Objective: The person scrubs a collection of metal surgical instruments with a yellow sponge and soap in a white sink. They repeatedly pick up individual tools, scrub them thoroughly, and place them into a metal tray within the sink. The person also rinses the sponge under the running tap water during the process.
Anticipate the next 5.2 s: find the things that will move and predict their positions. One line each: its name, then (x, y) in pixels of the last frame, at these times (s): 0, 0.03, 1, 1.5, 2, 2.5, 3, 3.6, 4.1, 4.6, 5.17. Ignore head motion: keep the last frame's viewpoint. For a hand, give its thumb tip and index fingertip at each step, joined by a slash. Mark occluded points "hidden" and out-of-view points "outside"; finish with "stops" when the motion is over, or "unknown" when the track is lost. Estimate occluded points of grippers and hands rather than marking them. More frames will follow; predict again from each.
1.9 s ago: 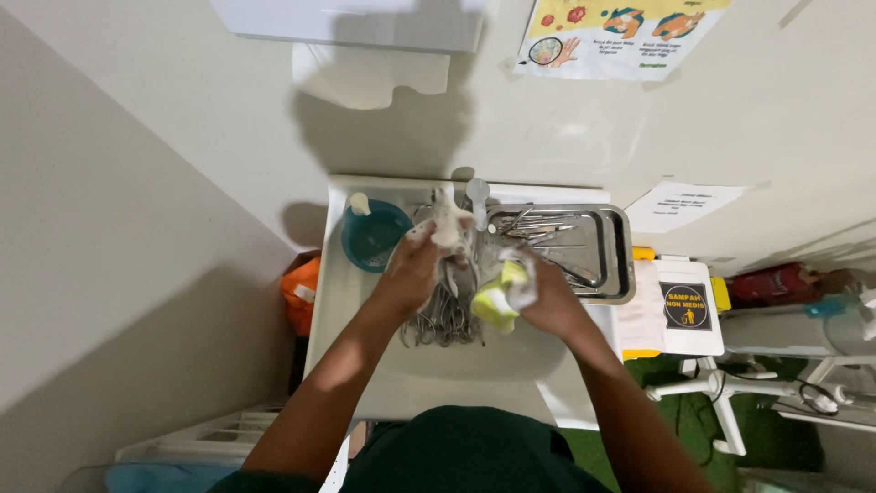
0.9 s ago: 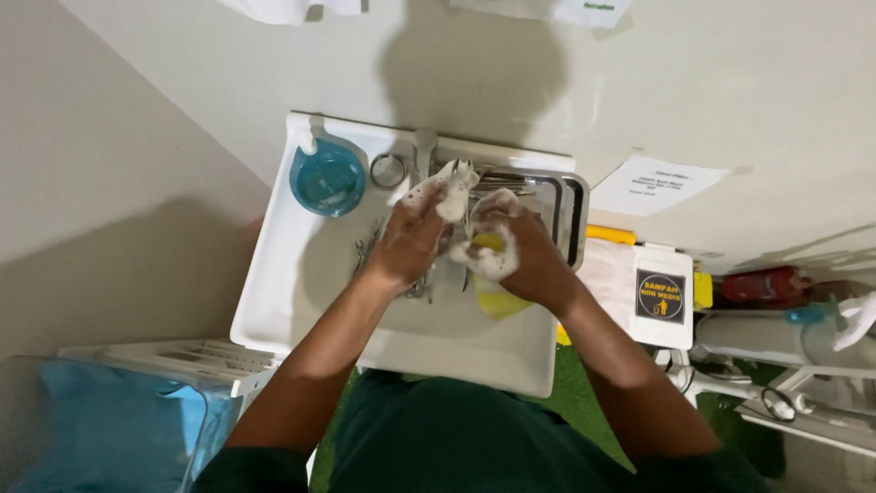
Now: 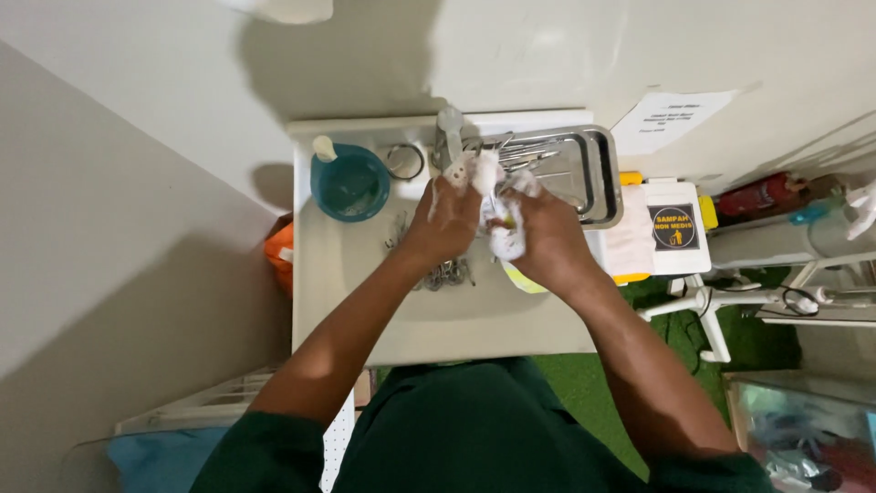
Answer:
yellow sponge: (517, 257) (516, 258) (529, 242) (540, 248) (552, 323) (587, 360) (564, 298) (537, 294) (544, 226) (522, 212) (502, 195)
steel dental forceps: (482, 199) (480, 199) (482, 200) (491, 208) (503, 256) (528, 321) (535, 302) (528, 284) (502, 244) (487, 228) (463, 199)
left hand: (483, 179)/(489, 178) (481, 179)/(490, 178) (464, 181)/(473, 174) (463, 218)/(471, 188) (476, 271)/(483, 238) (499, 330)/(496, 346) (497, 293)/(508, 296) (478, 261)/(486, 284) (455, 218)/(456, 229) (472, 201)/(486, 194) (450, 190)/(472, 176)
right hand: (496, 234)/(498, 195) (497, 235)/(499, 196) (494, 236)/(492, 209) (507, 235)/(511, 225) (515, 308)/(527, 285) (570, 326)/(584, 324) (580, 285)/(585, 284) (555, 281)/(566, 286) (591, 228)/(621, 183) (506, 232)/(514, 190) (505, 205)/(488, 190)

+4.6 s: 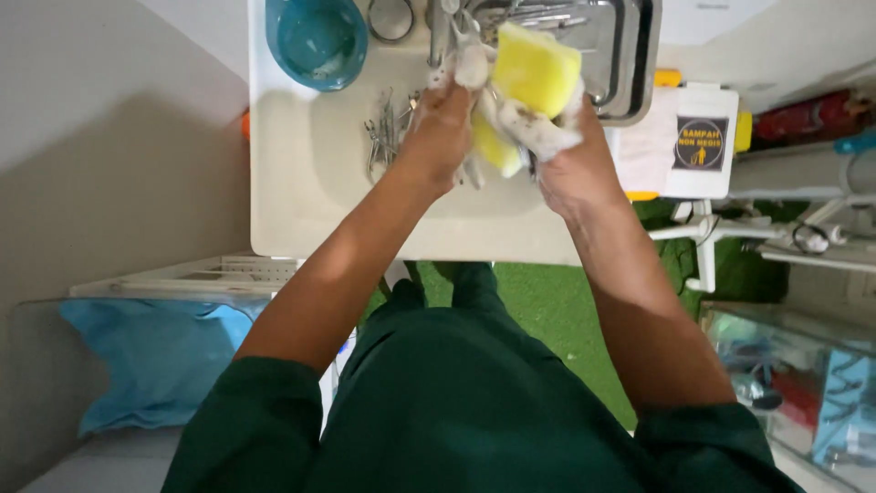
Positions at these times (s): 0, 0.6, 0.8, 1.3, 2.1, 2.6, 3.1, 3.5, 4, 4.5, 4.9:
yellow sponge: (527, 89) (507, 67) (557, 77) (462, 67) (603, 165) (615, 166) (597, 160) (595, 160) (584, 158) (594, 158) (587, 106)
steel dental forceps: (486, 116) (461, 71) (433, 66) (470, 143) (407, 151) hidden hidden hidden hidden hidden hidden
left hand: (471, 77)/(491, 72) (444, 55)/(475, 44) (391, 17)/outside (439, 79)/(476, 71) (396, 155)/(399, 149) (403, 145)/(392, 142) (491, 79)/(476, 74) (474, 50)/(459, 50) (494, 35)/(483, 36) outside/(474, 15) outside
right hand: (504, 113)/(522, 60) (508, 80)/(492, 59) (553, 96)/(537, 81) (452, 97)/(477, 48) (595, 185)/(609, 153) (608, 184)/(642, 146) (595, 163)/(609, 145) (595, 162)/(603, 149) (583, 161)/(593, 148) (589, 164)/(601, 149) (592, 112)/(627, 59)

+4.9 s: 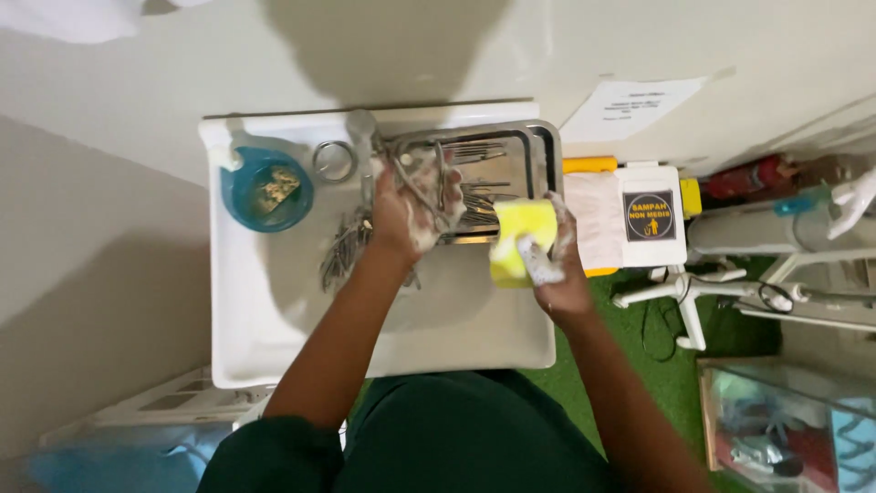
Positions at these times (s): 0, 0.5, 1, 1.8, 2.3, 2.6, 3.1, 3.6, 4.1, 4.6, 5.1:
yellow sponge: (521, 240) (427, 213) (442, 174) (430, 156) (413, 190) (427, 181) (448, 221) (496, 249) (523, 196) (559, 80) (479, 168)
steel dental forceps: (427, 189) (388, 242) (398, 220) (416, 191) (416, 216) (408, 206) (400, 185) (425, 191) (415, 163) (437, 163) (425, 198)
left hand: (389, 158)/(450, 154) (361, 207)/(408, 196) (376, 210)/(412, 201) (403, 223)/(382, 180) (407, 232)/(404, 234) (394, 213)/(410, 201) (402, 195)/(406, 179) (418, 180)/(434, 153) (420, 151)/(409, 120) (416, 187)/(431, 133) (416, 211)/(425, 157)
right hand: (526, 245)/(549, 200) (416, 240)/(429, 173) (438, 192)/(447, 124) (441, 172)/(442, 128) (446, 212)/(437, 174) (426, 185)/(446, 139) (461, 264)/(446, 209) (499, 268)/(473, 241) (528, 233)/(514, 214) (541, 114)/(553, 74) (482, 175)/(505, 130)

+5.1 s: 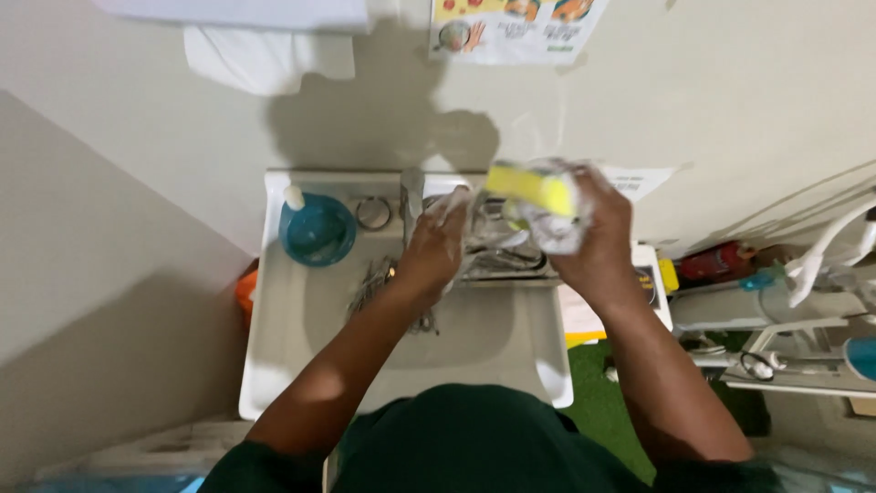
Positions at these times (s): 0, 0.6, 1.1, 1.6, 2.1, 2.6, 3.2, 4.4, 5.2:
yellow sponge: (528, 192) (531, 223) (447, 272) (436, 258) (433, 273) (450, 269) (449, 265) (437, 264) (455, 249)
steel dental forceps: (467, 226) (448, 241) (431, 233) (444, 219) (429, 215) (422, 217) (417, 221) (400, 231) (394, 236)
left hand: (452, 241)/(462, 197) (432, 228)/(455, 228) (381, 216)/(445, 202) (391, 213)/(445, 195) (350, 217)/(424, 175) (392, 222)/(434, 188) (426, 218)/(431, 196) (390, 217)/(395, 190) (357, 215)/(365, 177)
right hand: (530, 197)/(550, 164) (528, 220)/(536, 204) (453, 287)/(462, 242) (451, 279)/(464, 243) (450, 299)/(454, 269) (443, 267)/(436, 261) (441, 257)/(445, 245) (441, 277)/(443, 234) (453, 272)/(448, 233)

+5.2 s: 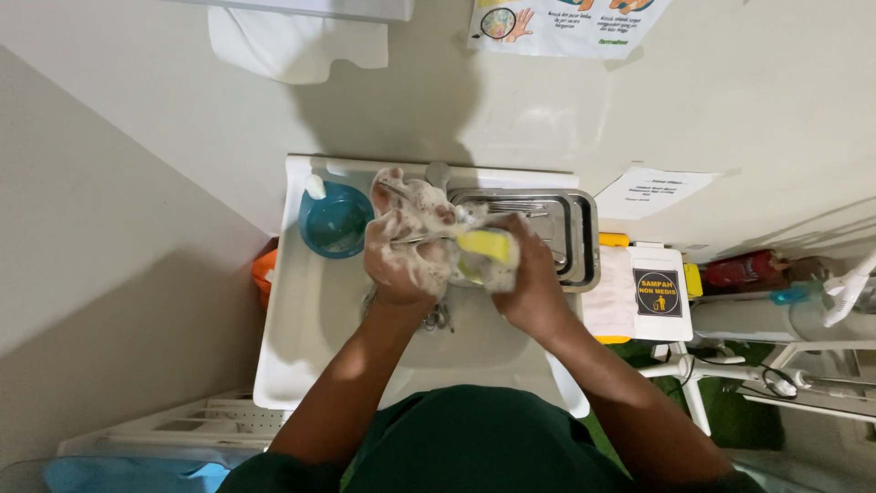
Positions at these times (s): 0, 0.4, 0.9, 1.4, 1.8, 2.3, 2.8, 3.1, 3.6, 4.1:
yellow sponge: (485, 251) (489, 246) (503, 247) (499, 256) (500, 264) (512, 266) (496, 277) (503, 270) (551, 249) (530, 238)
steel dental forceps: (424, 236) (432, 228) (426, 247) (442, 241) (446, 243) (446, 248) (438, 247) (441, 237) (430, 220) (476, 221)
left hand: (389, 213)/(399, 172) (431, 219)/(419, 181) (383, 209)/(410, 201) (397, 209)/(442, 200) (414, 217)/(466, 195) (364, 195)/(423, 187) (425, 264)/(401, 213) (451, 229)/(448, 227) (383, 186)/(403, 175) (473, 229)/(480, 217)
right hand: (480, 274)/(479, 234) (468, 276)/(478, 225) (493, 257)/(496, 225) (495, 273)/(497, 228) (483, 284)/(491, 246) (494, 278)/(501, 240) (486, 287)/(496, 250) (487, 280)/(495, 246) (533, 247)/(543, 225) (513, 254)/(535, 207)

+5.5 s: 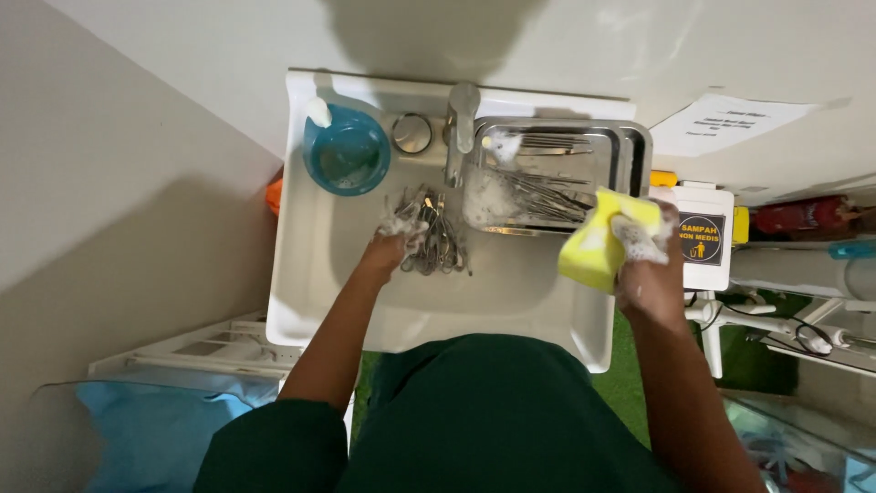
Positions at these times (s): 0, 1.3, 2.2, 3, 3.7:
yellow sponge: (605, 241) (643, 243) (625, 230) (626, 235) (549, 193)
bunch of thin steel instruments: (541, 194) (596, 153) (602, 131) (615, 113) (641, 108)
left hand: (404, 234)/(399, 232) (518, 190)/(545, 160) (530, 172)/(522, 175) (558, 132)/(561, 127) (550, 97)/(570, 113)
right hand: (625, 225)/(631, 205) (662, 230)/(664, 230) (641, 217)/(640, 211) (641, 223)/(642, 219) (560, 205)/(568, 163)

